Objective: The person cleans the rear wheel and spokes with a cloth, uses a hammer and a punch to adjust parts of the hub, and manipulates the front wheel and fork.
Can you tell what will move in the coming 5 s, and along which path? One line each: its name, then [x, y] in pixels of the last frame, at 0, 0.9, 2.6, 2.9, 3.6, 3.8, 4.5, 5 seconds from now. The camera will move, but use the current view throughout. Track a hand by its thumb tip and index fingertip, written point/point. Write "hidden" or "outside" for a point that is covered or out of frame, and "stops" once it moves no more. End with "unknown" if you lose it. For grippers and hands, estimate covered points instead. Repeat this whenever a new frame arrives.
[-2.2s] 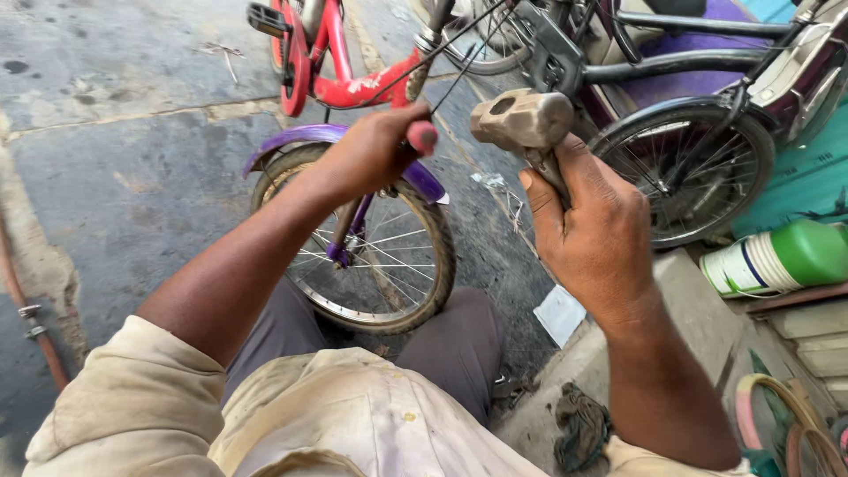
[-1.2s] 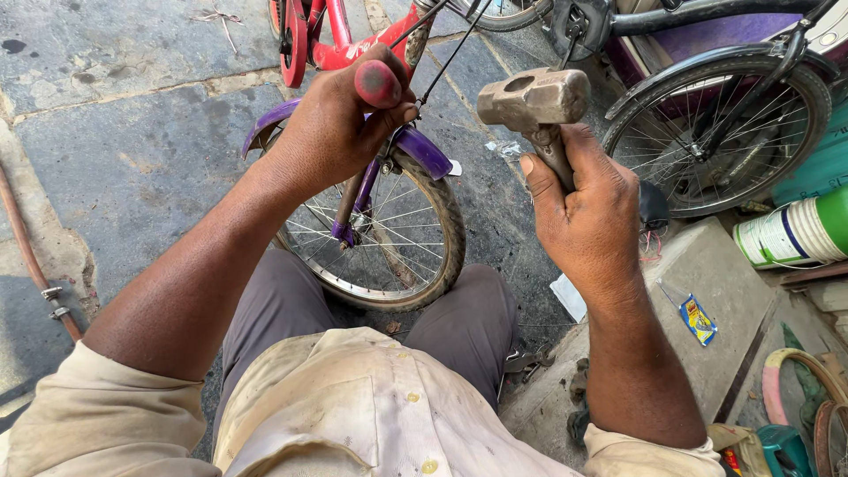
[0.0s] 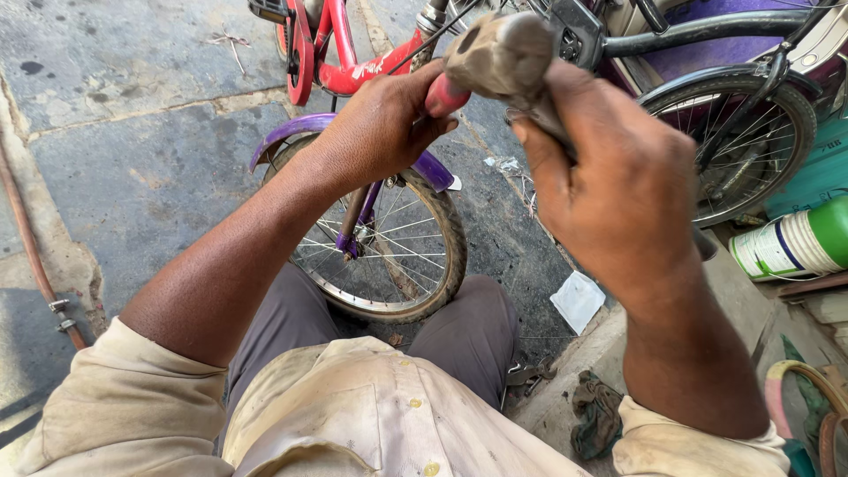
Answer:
metal hammer: [514, 73] [498, 195] outside outside outside stops
red-handled screwdriver: [444, 97] [420, 165] outside outside [589, 463] stops
small red bicycle with purple fork and fender: [367, 189] [367, 189] hidden hidden [404, 169] [389, 172] [369, 170] [367, 173]
left hand: [456, 125]/[457, 86] [444, 186]/[439, 172] unknown
right hand: [520, 117]/[541, 80] [482, 229]/[501, 193] outside [605, 465]/outside [431, 264]/[451, 248] [392, 294]/[412, 279] [386, 380]/[385, 376] [402, 361]/[399, 356]

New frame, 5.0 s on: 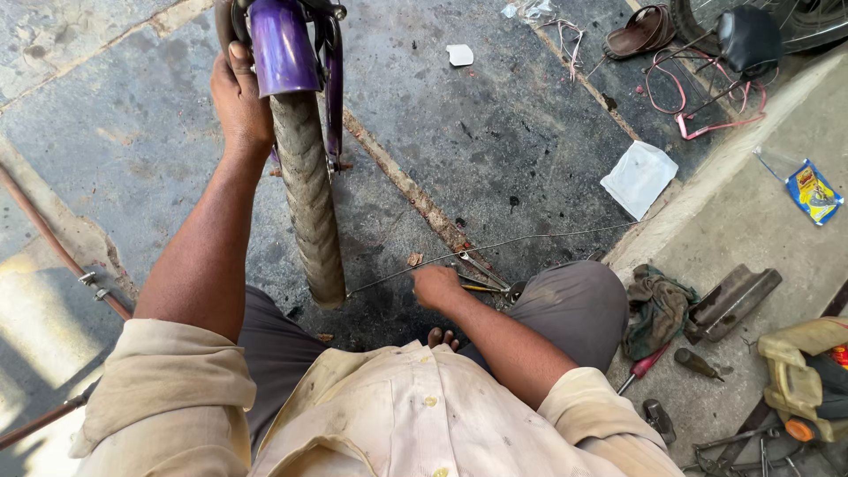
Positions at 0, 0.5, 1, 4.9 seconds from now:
small red bicycle with purple fork and fender: [292, 86] [280, 74] [260, 64] [321, 96]
left hand: [236, 48]/[254, 59] [230, 27]/[242, 36] [210, 17]/[207, 14] outside
right hand: [420, 289]/[417, 283] [294, 277]/[325, 239] [402, 277]/[402, 274] [685, 290]/[698, 277]

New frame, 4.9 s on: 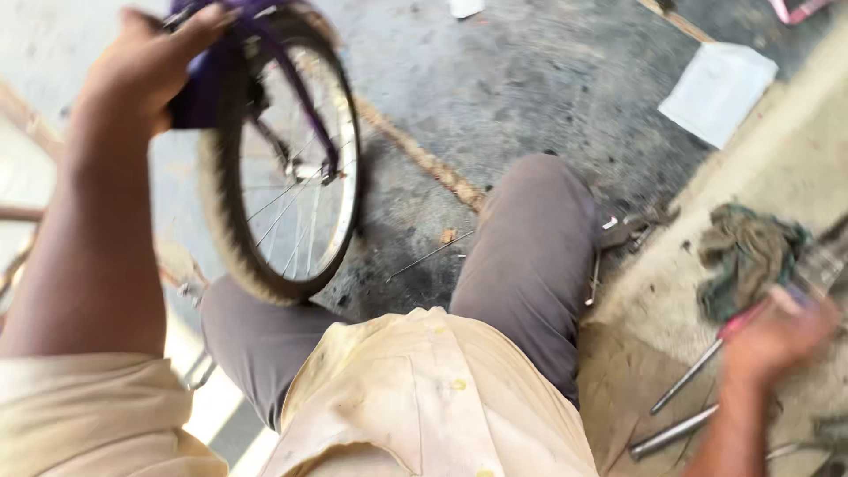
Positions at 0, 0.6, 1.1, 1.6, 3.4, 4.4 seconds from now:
small red bicycle with purple fork and fender: [272, 106] [246, 137] [242, 140] [251, 136] [255, 134] [259, 109]
small purple-handled screwdriver: [795, 294] [300, 102] [278, 90] [257, 107] [359, 130] [323, 163]
left hand: [209, 20]/[168, 24] [212, 34]/[209, 54] [231, 37]/[225, 49] [247, 42]/[206, 20] [153, 81]/[148, 74] [226, 88]/[240, 88]
right hand: [735, 236]/[753, 217] [308, 113]/[303, 95] [292, 87]/[292, 81] [265, 114]/[266, 107] [358, 150]/[357, 141] [288, 178]/[320, 139]

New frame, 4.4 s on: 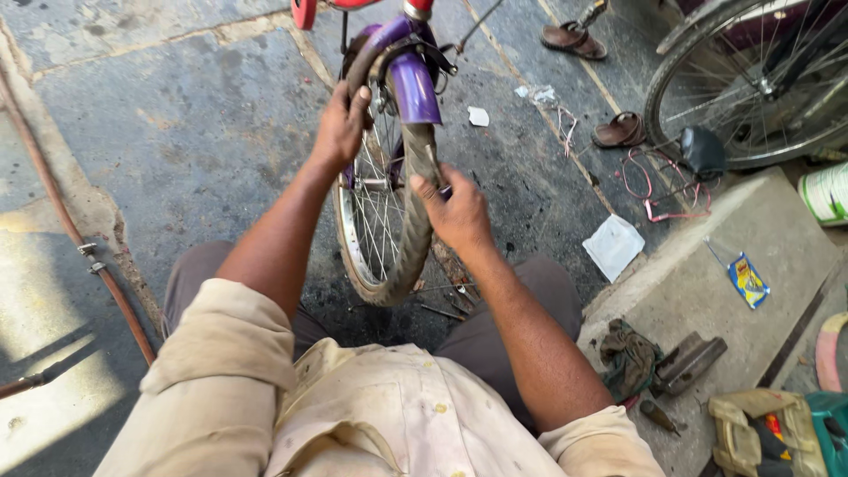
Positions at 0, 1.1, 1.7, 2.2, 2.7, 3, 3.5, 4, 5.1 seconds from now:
small red bicycle with purple fork and fender: [391, 119] [388, 93] [348, 106] [400, 119] [420, 103] [411, 108] [411, 118] [414, 146] [417, 149]
small purple-handled screwdriver: [441, 182] [427, 318] hidden hidden [432, 310] stops
left hand: [365, 91]/[360, 95] [352, 40]/[355, 55] [319, 49]/[320, 45] [338, 40]/[345, 64] [377, 29]/[353, 34] [383, 38]/[369, 45] [394, 60]/[378, 68] [421, 113]/[399, 111] [432, 125]/[409, 90]
right hand: [414, 180]/[433, 164] [428, 330]/[428, 317] [424, 301]/[424, 284] [413, 214]/[434, 188] [430, 306]/[433, 291] [460, 298]/[465, 286] [480, 300]/[484, 287] [486, 221]/[516, 201] [496, 210]/[516, 201]

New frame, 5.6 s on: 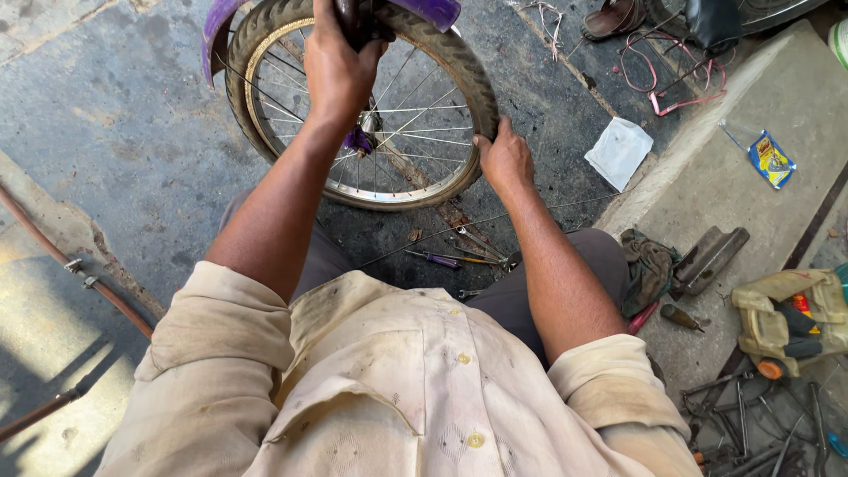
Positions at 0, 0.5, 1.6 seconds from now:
small red bicycle with purple fork and fender: [371, 80] [369, 69] [392, 125]
left hand: [382, 42]/outside [375, 46]/[341, 20] [348, 77]/[347, 82]
right hand: [478, 140]/[499, 122] [478, 142]/[500, 124] [495, 244]/[492, 238]

